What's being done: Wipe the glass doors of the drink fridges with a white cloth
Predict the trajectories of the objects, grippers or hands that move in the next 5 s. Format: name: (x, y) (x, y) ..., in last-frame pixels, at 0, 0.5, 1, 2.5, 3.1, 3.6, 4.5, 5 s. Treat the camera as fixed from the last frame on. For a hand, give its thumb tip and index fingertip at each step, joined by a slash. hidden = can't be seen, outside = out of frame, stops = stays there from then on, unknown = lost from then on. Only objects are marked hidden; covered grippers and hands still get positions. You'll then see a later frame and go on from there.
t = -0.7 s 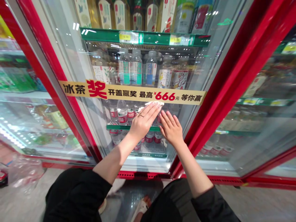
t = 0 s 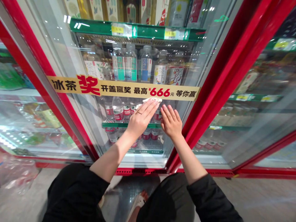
white cloth: (150, 102) (151, 103) (157, 103) (169, 114) (175, 113) (179, 113) (178, 107) (167, 114)
left hand: (146, 115)/(159, 105) (149, 115)/(161, 105) (154, 114)/(168, 103) (169, 121)/(181, 116) (175, 122)/(186, 115) (179, 123)/(190, 116) (177, 118)/(188, 111) (166, 122)/(177, 117)
right hand: (161, 120)/(158, 108) (162, 121)/(158, 109) (178, 119)/(169, 111) (183, 125)/(191, 112) (182, 126)/(186, 113) (185, 132)/(187, 119) (183, 132)/(185, 119) (186, 133)/(191, 119)

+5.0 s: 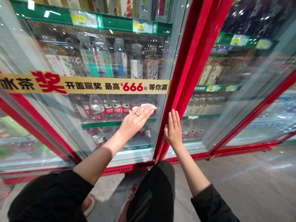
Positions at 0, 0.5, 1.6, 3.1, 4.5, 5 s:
white cloth: (145, 108) (145, 109) (137, 108) (130, 107) (128, 104) (135, 104)
left hand: (145, 116)/(155, 110) (145, 118)/(157, 112) (138, 118)/(146, 110) (128, 121)/(137, 107) (127, 118)/(136, 103) (132, 119)/(145, 102)
right hand: (166, 125)/(168, 112) (161, 118)/(163, 104) (153, 119)/(153, 104) (146, 119)/(146, 105) (147, 118)/(148, 104) (153, 119)/(155, 105)

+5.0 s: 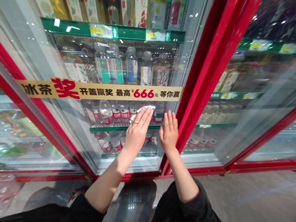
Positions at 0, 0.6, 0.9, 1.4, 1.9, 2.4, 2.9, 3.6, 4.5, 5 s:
white cloth: (144, 110) (148, 114) (148, 109) (131, 112) (131, 112) (125, 111) (125, 112) (127, 117) (114, 112) (108, 109)
left hand: (140, 125)/(155, 109) (145, 127)/(158, 112) (145, 123)/(158, 107) (131, 127)/(141, 111) (129, 125)/(139, 111) (123, 126)/(134, 110) (122, 127)/(134, 112) (124, 129)/(135, 116) (112, 125)/(123, 111) (105, 124)/(118, 108)
right hand: (161, 126)/(164, 112) (163, 126)/(165, 112) (160, 127)/(160, 112) (154, 128)/(152, 114) (150, 128)/(148, 114) (145, 128)/(142, 114) (145, 129)/(141, 116) (141, 127)/(138, 113) (133, 127)/(130, 111) (133, 127)/(132, 113)

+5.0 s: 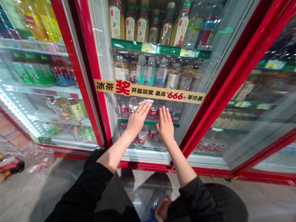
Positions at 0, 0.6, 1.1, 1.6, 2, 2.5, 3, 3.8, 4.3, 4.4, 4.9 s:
white cloth: (144, 104) (145, 108) (142, 109) (139, 106) (136, 102) (134, 101) (133, 101) (138, 104) (147, 103) stops
left hand: (140, 115)/(152, 104) (141, 119)/(154, 108) (140, 120)/(151, 108) (136, 117)/(145, 104) (132, 114)/(142, 101) (129, 114)/(139, 102) (128, 115)/(138, 101) (134, 116)/(146, 104) (142, 116)/(155, 104) stops
right hand: (160, 121)/(159, 109) (160, 121)/(158, 107) (157, 120)/(159, 107) (151, 120)/(152, 108) (151, 121)/(152, 108) (145, 119)/(142, 106) (144, 119)/(142, 107) (150, 119)/(149, 106) (158, 121)/(159, 107) (160, 121)/(161, 107) (162, 121)/(163, 109)

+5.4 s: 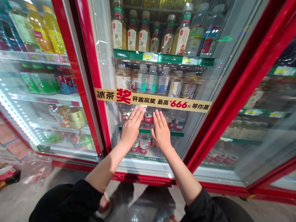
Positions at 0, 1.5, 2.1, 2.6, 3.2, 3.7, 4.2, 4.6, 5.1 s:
white cloth: (139, 110) (117, 108) (109, 103) (100, 103) (100, 106) (108, 114) (108, 116) (108, 117) (114, 118)
left hand: (133, 124)/(145, 109) (115, 122)/(123, 106) (110, 118)/(114, 102) (100, 118)/(103, 101) (101, 121)/(104, 104) (106, 128)/(111, 112) (108, 128)/(112, 114) (109, 129)/(110, 115) (113, 131)/(114, 116)
right hand: (154, 126)/(152, 111) (134, 122)/(131, 109) (125, 119)/(120, 105) (119, 120)/(113, 105) (120, 123)/(113, 109) (123, 127)/(115, 114) (125, 131)/(118, 118) (128, 133)/(121, 120) (132, 135)/(125, 122)

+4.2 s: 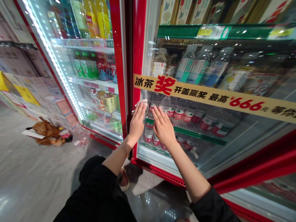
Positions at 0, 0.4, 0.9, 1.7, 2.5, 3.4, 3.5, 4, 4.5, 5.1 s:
white cloth: (141, 105) (141, 106) (147, 108) (155, 116) (169, 111) (173, 127) (172, 123) (178, 124) (188, 127) (188, 129)
left hand: (139, 117)/(145, 104) (139, 118)/(144, 104) (143, 121)/(148, 106) (150, 126)/(161, 114) (162, 125)/(175, 110) (167, 135)/(184, 127) (166, 133)/(183, 124) (171, 133)/(191, 126) (180, 136)/(200, 128) (182, 138)/(201, 131)
right hand: (156, 123)/(151, 108) (158, 126)/(154, 111) (162, 130)/(158, 114) (174, 133)/(174, 117) (180, 136)/(179, 120) (195, 142)/(197, 126) (198, 142)/(201, 128) (201, 144)/(197, 129) (207, 145)/(205, 130) (210, 145)/(212, 130)

